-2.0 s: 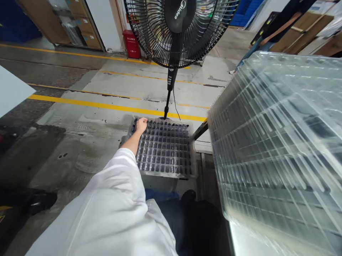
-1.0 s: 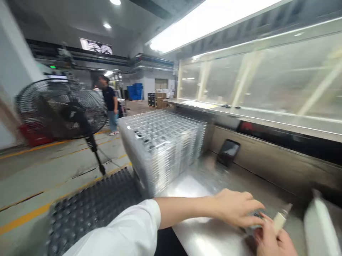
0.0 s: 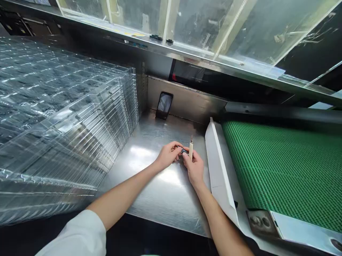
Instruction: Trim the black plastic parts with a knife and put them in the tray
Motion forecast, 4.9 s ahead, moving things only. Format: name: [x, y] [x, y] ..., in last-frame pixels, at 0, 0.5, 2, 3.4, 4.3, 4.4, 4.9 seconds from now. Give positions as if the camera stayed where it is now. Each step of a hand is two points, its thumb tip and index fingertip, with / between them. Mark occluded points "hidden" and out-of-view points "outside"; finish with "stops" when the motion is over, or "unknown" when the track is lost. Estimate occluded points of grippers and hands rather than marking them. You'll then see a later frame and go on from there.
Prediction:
utility knife with cream handle: [191, 150] [193, 148] [192, 149] [187, 156] stops
right hand: [183, 152]/[183, 149] [188, 150]/[187, 157] [188, 151]/[185, 154] [186, 152]/[183, 156] stops

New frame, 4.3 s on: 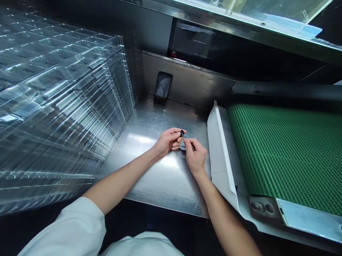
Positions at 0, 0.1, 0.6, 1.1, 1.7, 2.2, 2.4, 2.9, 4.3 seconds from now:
utility knife with cream handle: [188, 143] [187, 143] [187, 143] [187, 143] [189, 141] [187, 146] [187, 146] [189, 145] [196, 143]
small black plastic part: [182, 134] [182, 134] [182, 134] [182, 134] [179, 136] [175, 138] [178, 139] [181, 141] [186, 140]
left hand: [183, 134]/[185, 132] [184, 134]/[185, 132] [184, 134]/[186, 133] [184, 134]/[186, 133] [182, 133]/[185, 133] [177, 132]/[176, 134] [180, 132]/[178, 135] [181, 134]/[181, 136] [187, 139]/[190, 137]
right hand: [186, 140]/[184, 144] [186, 139]/[184, 144] [186, 139]/[184, 144] [187, 139]/[184, 144] [191, 139]/[187, 143] [180, 143]/[181, 141] [180, 142]/[180, 138] [184, 141]/[183, 142] [189, 139]/[187, 143]

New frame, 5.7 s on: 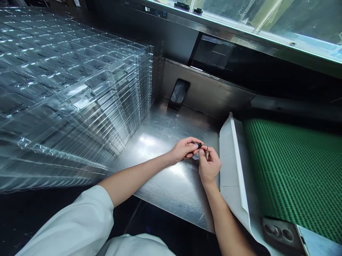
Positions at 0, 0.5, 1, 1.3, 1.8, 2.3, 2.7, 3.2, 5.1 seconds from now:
utility knife with cream handle: [207, 154] [203, 150] [201, 149] [200, 149] [201, 150] [201, 150] [204, 150] [207, 152] hidden
left hand: [202, 146]/[202, 145] [202, 142]/[200, 140] [201, 141]/[200, 138] [201, 141]/[200, 138] [202, 142]/[202, 139] [202, 142]/[202, 139] [202, 142]/[202, 139] [201, 143]/[201, 141] unknown

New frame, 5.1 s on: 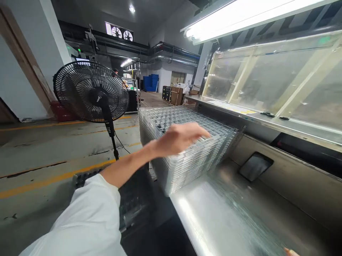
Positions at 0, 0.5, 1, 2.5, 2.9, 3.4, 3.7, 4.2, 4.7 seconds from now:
utility knife with cream handle: hidden hidden outside [296, 223] [294, 219] [284, 213] [277, 207] stops
left hand: [198, 139]/[208, 144] [160, 118]/[164, 118] [165, 111]/[169, 112] [281, 218]/[277, 220] [280, 220]/[278, 222] [280, 222]/[277, 218] [279, 216]/[269, 214] stops

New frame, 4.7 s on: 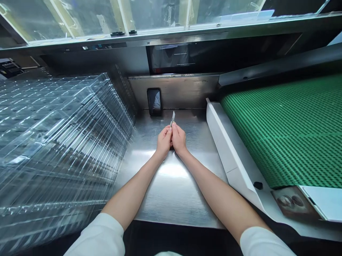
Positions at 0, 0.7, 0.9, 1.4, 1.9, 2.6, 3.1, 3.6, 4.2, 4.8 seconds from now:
left hand: [174, 126]/[174, 129] [174, 127]/[174, 130] [174, 127]/[174, 131] [174, 128]/[173, 134] stops

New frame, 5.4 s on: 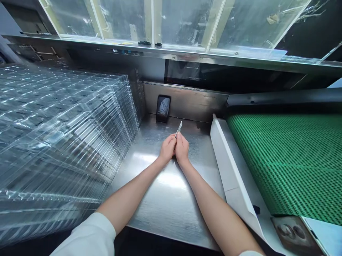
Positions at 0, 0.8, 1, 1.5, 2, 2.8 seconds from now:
utility knife with cream handle: [178, 131] [177, 131] [177, 132] [172, 130] [167, 129] [169, 134]
left hand: [179, 138]/[178, 142] [179, 138]/[178, 143] [179, 138]/[179, 142] [174, 134]/[175, 136] [168, 132]/[170, 131] [170, 133]/[170, 139]
right hand: [179, 133]/[173, 140] [178, 133]/[173, 141] [178, 133]/[173, 142] [177, 134]/[172, 135] [169, 137]/[167, 139] [174, 136]/[175, 133]

